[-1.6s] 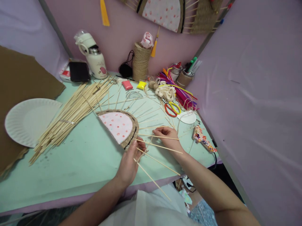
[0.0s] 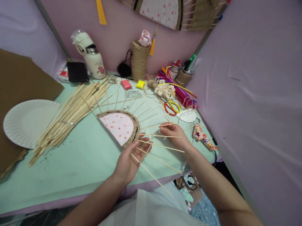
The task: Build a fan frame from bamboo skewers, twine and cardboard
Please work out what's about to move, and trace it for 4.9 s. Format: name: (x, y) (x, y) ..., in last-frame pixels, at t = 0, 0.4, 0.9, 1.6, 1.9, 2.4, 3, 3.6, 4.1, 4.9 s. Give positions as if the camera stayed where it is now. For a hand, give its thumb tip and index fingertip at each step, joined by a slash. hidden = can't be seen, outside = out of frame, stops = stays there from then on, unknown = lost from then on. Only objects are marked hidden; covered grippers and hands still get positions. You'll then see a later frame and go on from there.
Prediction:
semicircular cardboard fan frame with bamboo skewers: (121, 128) (122, 128) (121, 128) (121, 128) (121, 129) (122, 128) (128, 129) (126, 126) (135, 102) (130, 97)
strand of jute twine: (154, 134) (154, 134) (154, 134) (155, 134) (157, 134) (161, 132) (173, 130) (163, 124) (166, 109) (157, 119)
left hand: (139, 140)/(143, 135) (140, 141)/(144, 136) (141, 142)/(143, 135) (134, 140)/(143, 137) (130, 137)/(142, 137) (131, 139)/(143, 138) (136, 141)/(145, 138) (135, 139)/(144, 135) (142, 117)/(153, 111) (137, 111)/(146, 108)
right hand: (160, 128)/(160, 127) (160, 128)/(161, 127) (160, 129)/(160, 128) (161, 130)/(161, 128) (163, 134)/(163, 129) (169, 126)/(169, 123) (187, 117)/(187, 110) (170, 111)/(171, 109) (171, 99)/(169, 99) (159, 123)/(161, 116)

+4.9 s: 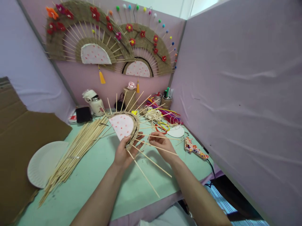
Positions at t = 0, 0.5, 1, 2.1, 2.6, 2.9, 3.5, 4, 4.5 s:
semicircular cardboard fan frame with bamboo skewers: (125, 127) (128, 130) (130, 132) (153, 115) (133, 116) (121, 117) (137, 115) (119, 122) (121, 119)
floral patterned hot glue gun: (194, 148) (194, 148) (194, 148) (194, 148) (194, 148) (194, 148) (190, 145) (190, 145) (179, 135)
left hand: (131, 136)/(137, 132) (137, 137)/(142, 136) (142, 138)/(144, 136) (147, 123)/(163, 110) (142, 107)/(142, 103) (127, 105)/(128, 105) (140, 119)/(148, 108) (129, 126)/(146, 116) (132, 123)/(147, 114)
right hand: (149, 142)/(151, 136) (132, 163)/(137, 136) (149, 142)/(146, 141) (164, 135)/(162, 131) (180, 131)/(176, 131) (188, 134)/(185, 134) (191, 148)/(193, 143) (192, 150)/(191, 146) (179, 137)/(175, 137)

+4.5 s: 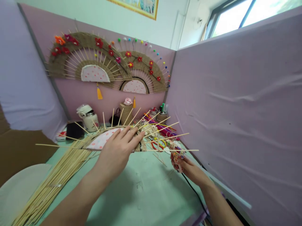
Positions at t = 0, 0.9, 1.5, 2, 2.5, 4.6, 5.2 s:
semicircular cardboard fan frame with bamboo skewers: (116, 139) (128, 147) (131, 149) (131, 150) (130, 150) (133, 145) (140, 147)
floral patterned hot glue gun: (176, 154) (167, 148) (169, 147) (168, 148) (168, 148) (176, 162) (177, 162)
strand of jute twine: hidden hidden hidden hidden hidden (169, 157) (180, 155)
left hand: (128, 143)/(143, 133) (132, 153)/(153, 139) (133, 155)/(156, 141) (134, 155)/(156, 141) (134, 156)/(156, 141) (137, 149)/(158, 144) (149, 157)/(165, 152)
right hand: (176, 157)/(172, 157) (159, 146)/(158, 148) (163, 145)/(162, 148) (162, 145)/(162, 150) (163, 145)/(162, 150) (178, 166)/(176, 158) (171, 131)/(169, 133)

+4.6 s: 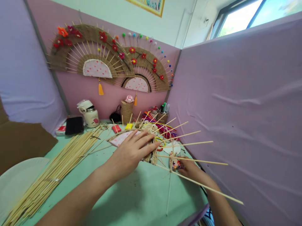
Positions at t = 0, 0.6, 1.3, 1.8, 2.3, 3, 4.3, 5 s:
semicircular cardboard fan frame with bamboo skewers: (134, 143) (141, 146) (143, 147) (143, 148) (142, 148) (141, 147) stops
strand of jute twine: (170, 157) (180, 156) (182, 157) (181, 157) (181, 157) (180, 161) (179, 156) (180, 157)
left hand: (138, 148)/(159, 143) (149, 156)/(166, 152) (150, 156)/(168, 154) (150, 158)/(168, 155) (150, 158)/(168, 156) (147, 154)/(166, 152) (145, 152)/(164, 149) (146, 154)/(166, 151)
right hand: (177, 167)/(175, 158) (173, 131)/(170, 133) (169, 130)/(166, 134) unknown

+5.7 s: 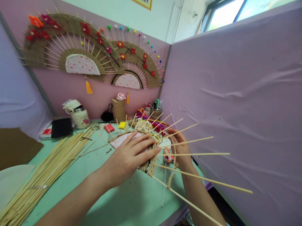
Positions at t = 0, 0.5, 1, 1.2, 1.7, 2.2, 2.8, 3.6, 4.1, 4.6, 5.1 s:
semicircular cardboard fan frame with bamboo skewers: (134, 146) (136, 149) (136, 148) (129, 141) (119, 132) (118, 131) (115, 129) (117, 143) (119, 145) stops
floral patterned hot glue gun: (168, 156) (168, 156) (168, 156) (168, 156) (169, 157) (178, 152) (190, 144) (169, 123) (156, 127) stops
strand of jute twine: (175, 152) (178, 156) (176, 155) (169, 151) (150, 142) (150, 142) (143, 141) (151, 158) (154, 160) stops
left hand: (141, 154)/(159, 149) (145, 158)/(162, 154) (145, 157)/(161, 153) (135, 147)/(154, 143) (123, 137)/(141, 131) (122, 136)/(140, 131) (117, 135)/(135, 129) (126, 151)/(139, 148) (131, 157)/(142, 153) stops
right hand: (169, 134)/(168, 131) (161, 133)/(161, 134) (158, 135)/(156, 136) (160, 138)/(157, 134) (172, 165)/(171, 153) unknown

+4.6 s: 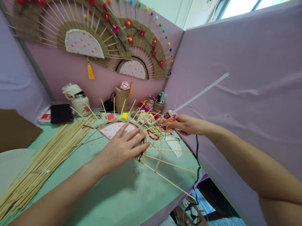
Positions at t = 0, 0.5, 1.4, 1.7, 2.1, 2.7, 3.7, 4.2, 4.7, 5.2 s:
semicircular cardboard fan frame with bamboo skewers: (125, 136) (125, 136) (125, 136) (125, 136) (123, 134) (113, 127) (131, 141) stops
floral patterned hot glue gun: (168, 119) (168, 120) (168, 120) (168, 120) (175, 119) (177, 144) (168, 141) stops
strand of jute twine: (161, 152) (160, 152) (160, 151) (160, 151) (158, 149) (151, 141) (171, 153) (171, 153) (173, 155) (173, 155)
left hand: (137, 147)/(148, 144) (136, 147)/(148, 144) (136, 147)/(148, 143) (136, 146)/(147, 144) (134, 144)/(145, 141) (120, 134)/(139, 131) (141, 153)/(156, 151) (141, 154)/(156, 151) stops
right hand: (165, 124)/(178, 132) (164, 125)/(178, 131) (164, 125)/(177, 131) (164, 125)/(178, 132) (173, 123)/(177, 127) (177, 147)/(178, 145) (163, 128)/(161, 129) stops

